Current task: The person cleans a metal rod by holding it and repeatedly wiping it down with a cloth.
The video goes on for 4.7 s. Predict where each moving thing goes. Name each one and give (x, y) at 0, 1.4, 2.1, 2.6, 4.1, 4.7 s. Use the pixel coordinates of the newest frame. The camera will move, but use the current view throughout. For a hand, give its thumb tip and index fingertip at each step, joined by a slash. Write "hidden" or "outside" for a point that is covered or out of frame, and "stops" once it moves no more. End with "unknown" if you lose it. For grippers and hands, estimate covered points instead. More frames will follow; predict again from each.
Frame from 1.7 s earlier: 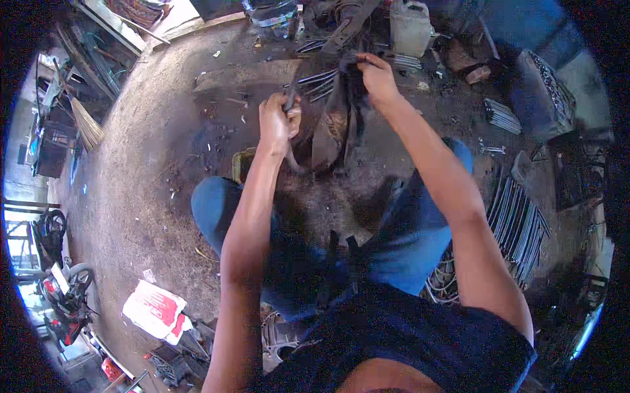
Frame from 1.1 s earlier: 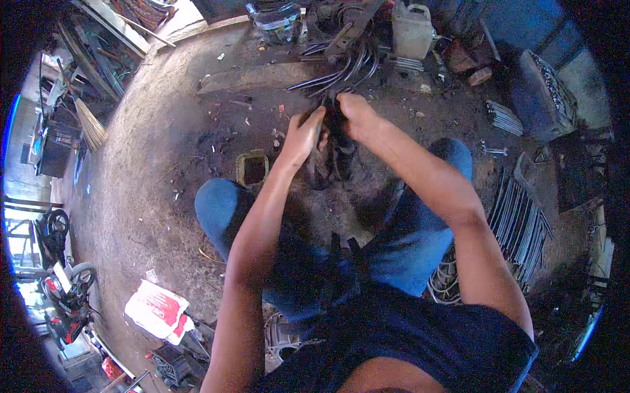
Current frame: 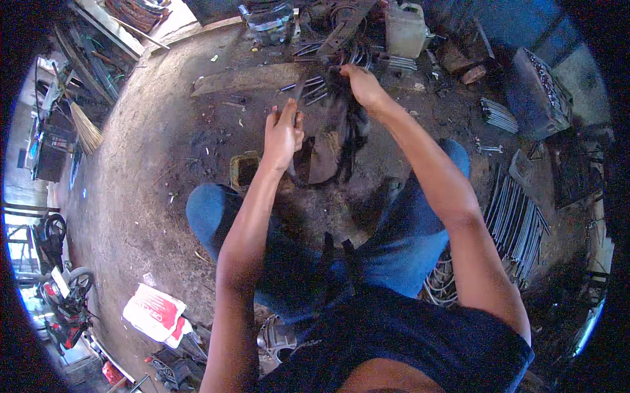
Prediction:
curved metal rod: (300, 86) (326, 108) (320, 113) (320, 95) (323, 81) (314, 82)
dark cloth rag: (345, 123) (343, 139) (333, 147) (344, 125) (337, 136) (332, 137)
left hand: (297, 99)/(301, 115) (323, 115)/(319, 131) (322, 117)/(317, 133) (308, 105)/(307, 123) (314, 98)/(318, 114) (301, 100)/(309, 118)
right hand: (344, 67)/(337, 67) (330, 95)/(326, 80) (330, 99)/(326, 88) (360, 64)/(361, 61) (328, 82)/(319, 82) (320, 86)/(310, 85)

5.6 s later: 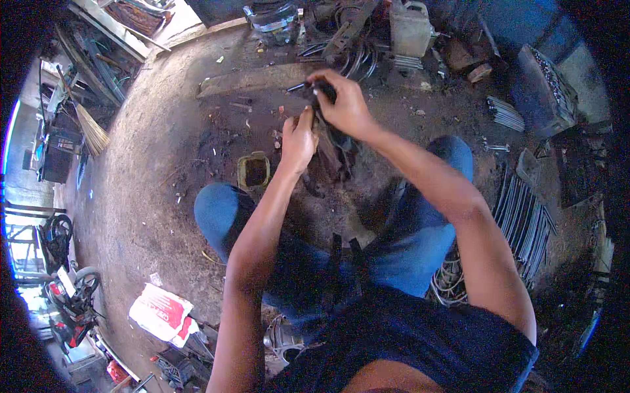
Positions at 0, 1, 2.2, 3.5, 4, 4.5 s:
curved metal rod: (314, 101) (325, 88) (306, 106) (305, 95) (314, 88) (311, 93)
dark cloth rag: (332, 145) (351, 119) (321, 154) (325, 144) (331, 143) (330, 146)
right hand: (320, 88)/(316, 74) (361, 67)/(359, 54) (314, 92)/(314, 83) (316, 92)/(314, 89) (318, 97)/(308, 102) (314, 98)/(305, 103)

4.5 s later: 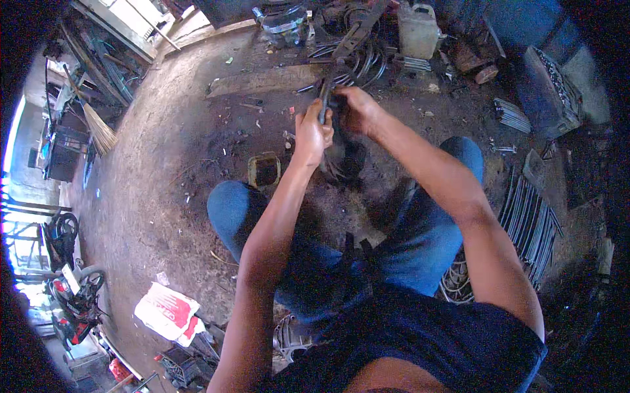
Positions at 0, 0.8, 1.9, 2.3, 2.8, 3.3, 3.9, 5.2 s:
curved metal rod: (326, 92) (323, 96) (336, 112) (328, 120) (328, 122) (336, 110) (319, 113) (318, 91)
dark cloth rag: (344, 145) (342, 153) (356, 139) (355, 155) (352, 159) (354, 144) (349, 162) (351, 121)
left hand: (316, 103)/(326, 118) (314, 104)/(324, 121) (332, 123)/(335, 129) (335, 125)/(335, 136) (330, 124)/(332, 137) (325, 115)/(330, 127) (320, 115)/(325, 126) (309, 106)/(319, 114)
right hand: (328, 99)/(319, 103) (328, 97)/(316, 103) (342, 101)/(335, 97) (340, 110)/(339, 107) (342, 115)/(340, 113) (340, 99)/(336, 90) (333, 108)/(328, 101) (362, 63)/(348, 65)

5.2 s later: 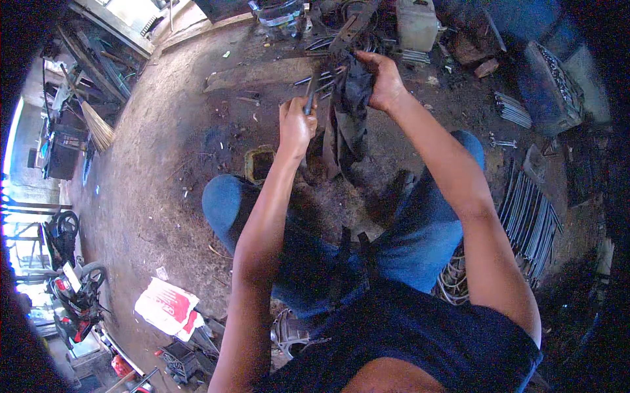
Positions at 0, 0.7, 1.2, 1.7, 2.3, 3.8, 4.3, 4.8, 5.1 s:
curved metal rod: (314, 83) (332, 102) (323, 78) (323, 72) (323, 79) (320, 86) (318, 78) (331, 75) (324, 80)
dark cloth rag: (348, 113) (346, 135) (349, 117) (351, 112) (345, 126) (359, 108) (338, 122) (347, 110) (342, 117)
left hand: (304, 97)/(315, 106) (323, 106)/(332, 119) (311, 100)/(316, 114) (311, 88)/(322, 107) (308, 91)/(315, 112) (303, 97)/(311, 120) (304, 94)/(316, 108) (316, 92)/(324, 108) (314, 91)/(323, 107)
right hand: (359, 54)/(345, 56) (328, 82)/(325, 98) (343, 62)/(334, 68) (346, 49)/(349, 43) (332, 64)/(333, 54) (370, 49)/(363, 47) (339, 65)/(320, 67) (368, 50)/(343, 55) (368, 51)/(340, 61)

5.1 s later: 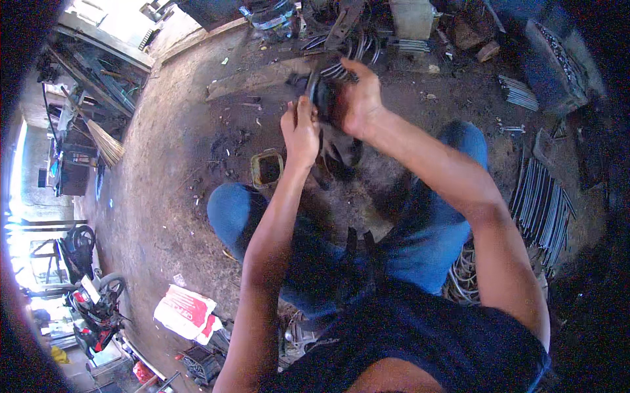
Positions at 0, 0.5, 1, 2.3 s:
dark cloth rag: (335, 118) (330, 122) (331, 126) (343, 107)
right hand: (354, 47)/(325, 60) (342, 55)/(314, 71) (340, 58)/(318, 76) (345, 54)/(337, 45)

